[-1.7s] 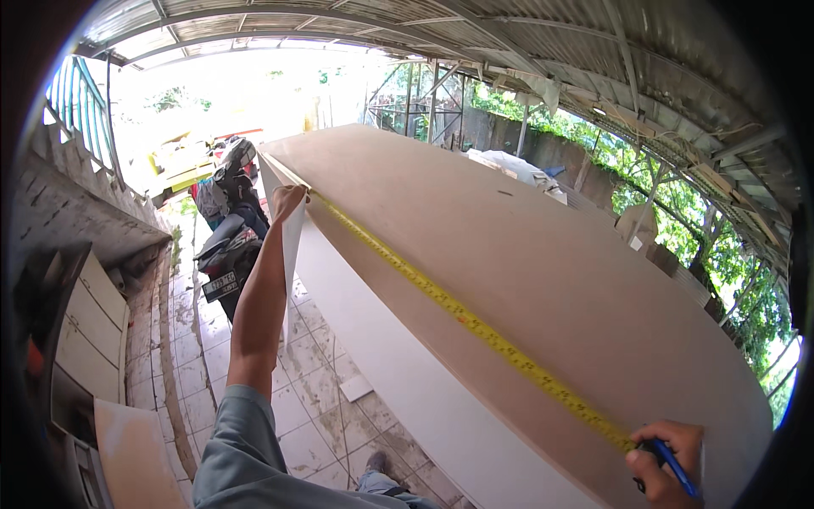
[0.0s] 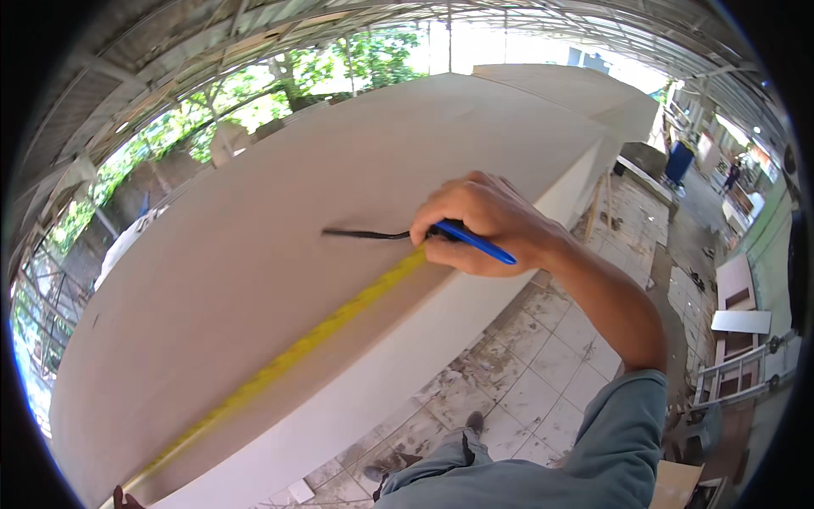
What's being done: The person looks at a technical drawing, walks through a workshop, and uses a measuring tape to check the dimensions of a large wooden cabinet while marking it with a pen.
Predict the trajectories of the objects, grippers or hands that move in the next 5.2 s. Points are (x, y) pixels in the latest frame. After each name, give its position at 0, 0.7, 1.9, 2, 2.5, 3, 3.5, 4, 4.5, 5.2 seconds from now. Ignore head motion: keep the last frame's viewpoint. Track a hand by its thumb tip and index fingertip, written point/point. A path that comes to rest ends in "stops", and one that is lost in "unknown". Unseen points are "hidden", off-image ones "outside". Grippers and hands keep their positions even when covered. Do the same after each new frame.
yellow tape measure: (318, 335) (515, 176) (580, 140) stops
blue pen: (476, 242) (591, 145) (608, 135) stops
white paper with technical drawing: hidden hidden (601, 186) (603, 187) (607, 182) (610, 174) stops
left hand: (124, 493)/(137, 502) (325, 334)/(308, 317) (568, 155)/(562, 147) (567, 151)/(562, 146) (575, 143)/(568, 141) (583, 137)/(575, 135) stops
right hand: (438, 250)/(431, 241) (573, 136)/(570, 136) (595, 130)/(593, 123) stops

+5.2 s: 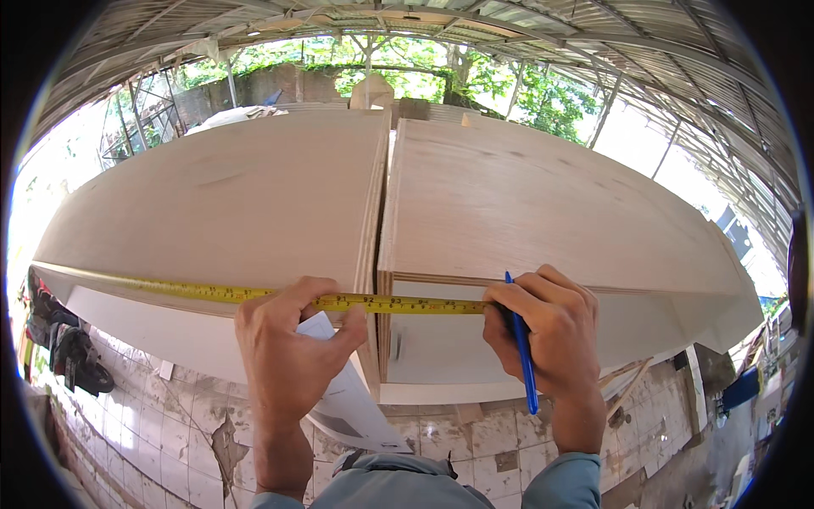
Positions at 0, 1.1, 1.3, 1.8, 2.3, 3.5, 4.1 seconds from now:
yellow tape measure: (369, 303) (370, 303) (375, 303) (382, 305) (388, 306) (433, 310) (460, 305)
blue pen: (523, 344) (525, 345) (543, 347) (579, 342) (595, 341) (605, 340) (620, 329)
white paper with technical drawing: (346, 401) (345, 400) (346, 398) (343, 401) (345, 403) (429, 444) (429, 401)
left hand: (351, 311)/(332, 293) (349, 312)/(323, 295) (354, 310)/(328, 295) (355, 309)/(328, 295) (352, 311)/(325, 295) (453, 375)/(430, 304) (518, 371)/(513, 308)
right hand: (503, 312)/(500, 301) (506, 315)/(505, 303) (522, 313)/(521, 303) (555, 311)/(554, 301) (571, 310)/(571, 303) (585, 313)/(582, 310) (603, 307)/(603, 304)

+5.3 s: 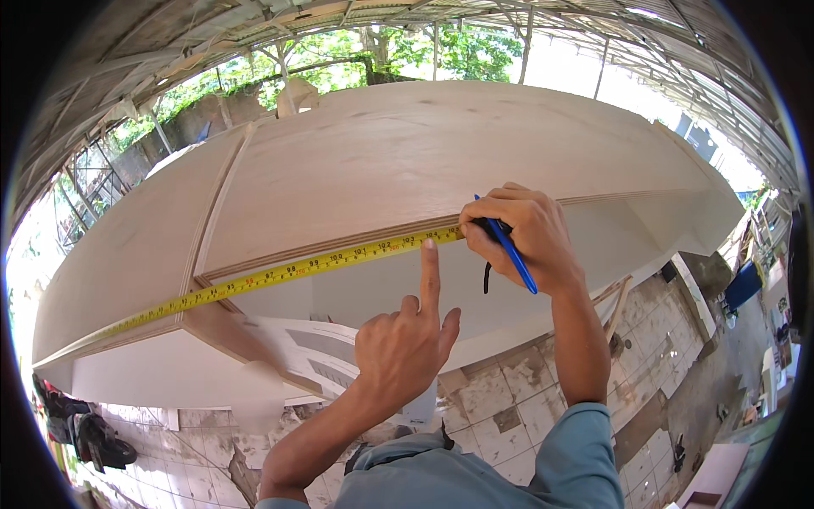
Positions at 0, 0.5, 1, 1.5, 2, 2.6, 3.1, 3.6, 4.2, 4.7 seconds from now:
yellow tape measure: (293, 270) (295, 268) (291, 268) (281, 272) (240, 288) (221, 289) (287, 272) (295, 268) (299, 266) (302, 266)
blue pen: (509, 247) (523, 242) (523, 239) (526, 235) (546, 232) (555, 234) (536, 238) (532, 237) stops
white paper with technical drawing: (343, 363) (339, 359) (337, 356) (338, 355) (277, 423) (254, 426) stops
left hand: (454, 317)/(425, 246) (456, 317)/(422, 245) (457, 318)/(422, 243) (465, 318)/(432, 247) (294, 362)/(216, 314) (256, 348)/(190, 304) (225, 345)/(183, 306) (215, 342)/(179, 305) (209, 339)/(175, 303) unknown
right hand: (478, 231)/(475, 224) (489, 228)/(488, 223) (484, 230)/(488, 225) (486, 227)/(493, 221) (499, 224)/(507, 218) (507, 227)/(513, 219) (488, 229)/(494, 223) (486, 227)/(491, 223) (490, 229)/(489, 223) (493, 229)/(490, 225)

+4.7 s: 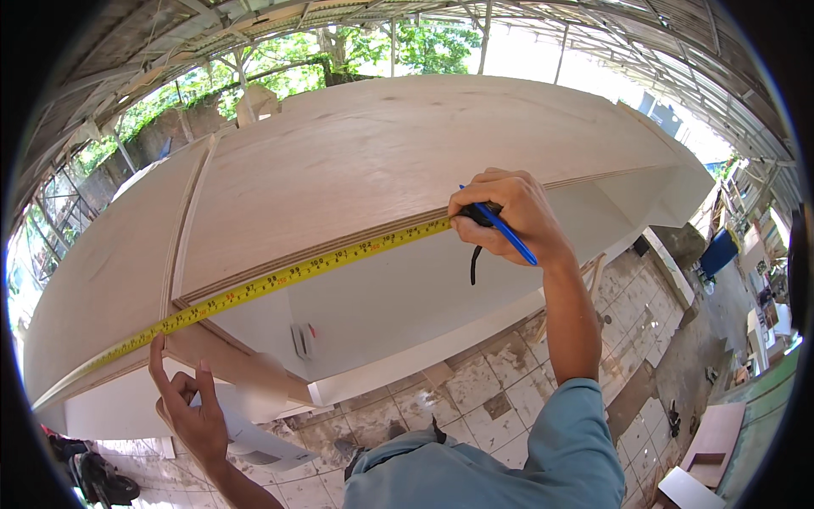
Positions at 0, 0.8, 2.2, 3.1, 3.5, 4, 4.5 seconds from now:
yellow tape measure: (280, 279) (276, 280) (204, 311) (257, 288) (262, 285) stops
blue pen: (502, 228) (502, 228) (520, 220) (511, 223) (508, 224) stops

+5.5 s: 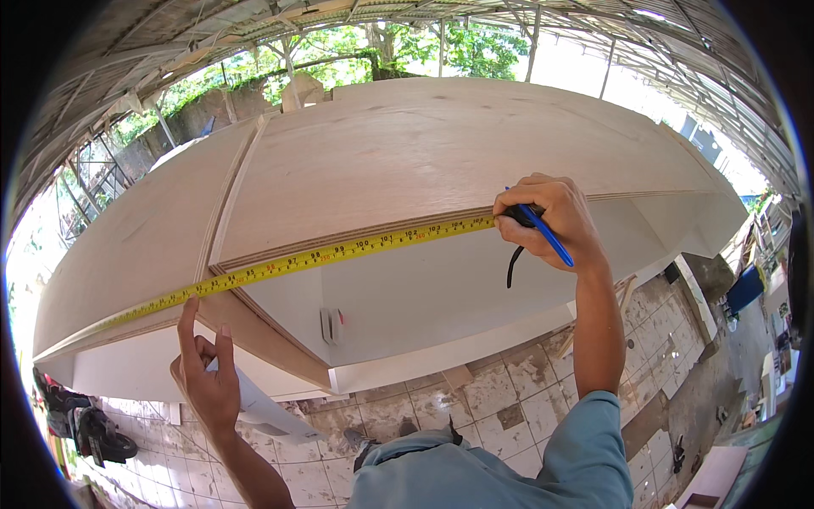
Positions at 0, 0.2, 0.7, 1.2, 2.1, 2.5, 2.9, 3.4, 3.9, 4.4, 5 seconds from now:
yellow tape measure: (305, 261) (304, 261) (301, 262) (301, 262) (245, 277) (234, 281) (232, 282) (228, 283) (245, 278) (270, 272) (298, 265)
blue pen: (544, 229) (544, 229) (546, 229) (547, 228) (560, 227) (563, 225) (561, 223) (562, 225) (559, 227) (554, 227) (547, 228)
white paper with technical drawing: (261, 407) (260, 407) (264, 409) (265, 409) (271, 418) (268, 415) (265, 415) (271, 413) (271, 412) (320, 403) (303, 372)
left hand: (218, 328)/(193, 294) (219, 329)/(194, 296) (219, 330)/(194, 296) (219, 328)/(193, 295) (234, 335)/(204, 296) (236, 335)/(206, 298) (238, 334)/(204, 297) (240, 339)/(193, 298) (256, 331)/(212, 292) (316, 326)/(276, 275) (399, 316)/(354, 256)

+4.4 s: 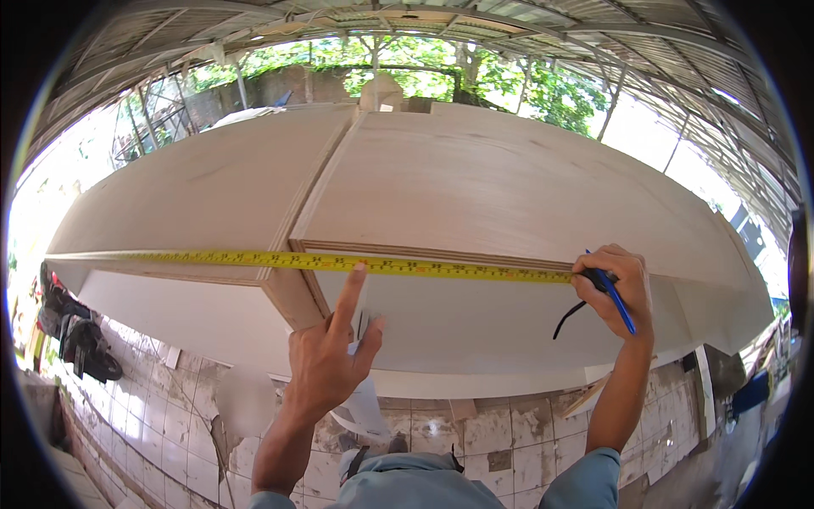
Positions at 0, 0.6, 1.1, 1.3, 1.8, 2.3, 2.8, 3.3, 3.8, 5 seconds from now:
yellow tape measure: (350, 263) (381, 265) (392, 265) (393, 263) (394, 264) (390, 262) (390, 262) (350, 263) (322, 264) (321, 265)
white paper with technical drawing: (360, 401) (354, 368) (388, 370) (419, 368) (437, 357) (448, 350) (454, 353) (410, 392) (350, 414) (348, 411)
left hand: (377, 327)/(355, 267) (457, 339)/(437, 273) (500, 346)/(491, 274) (520, 344)/(514, 274) (530, 346)/(524, 276) (542, 347)/(545, 278) (545, 348)/(547, 278) (432, 338)/(402, 261) (339, 328)/(270, 272) (342, 330)/(273, 272)

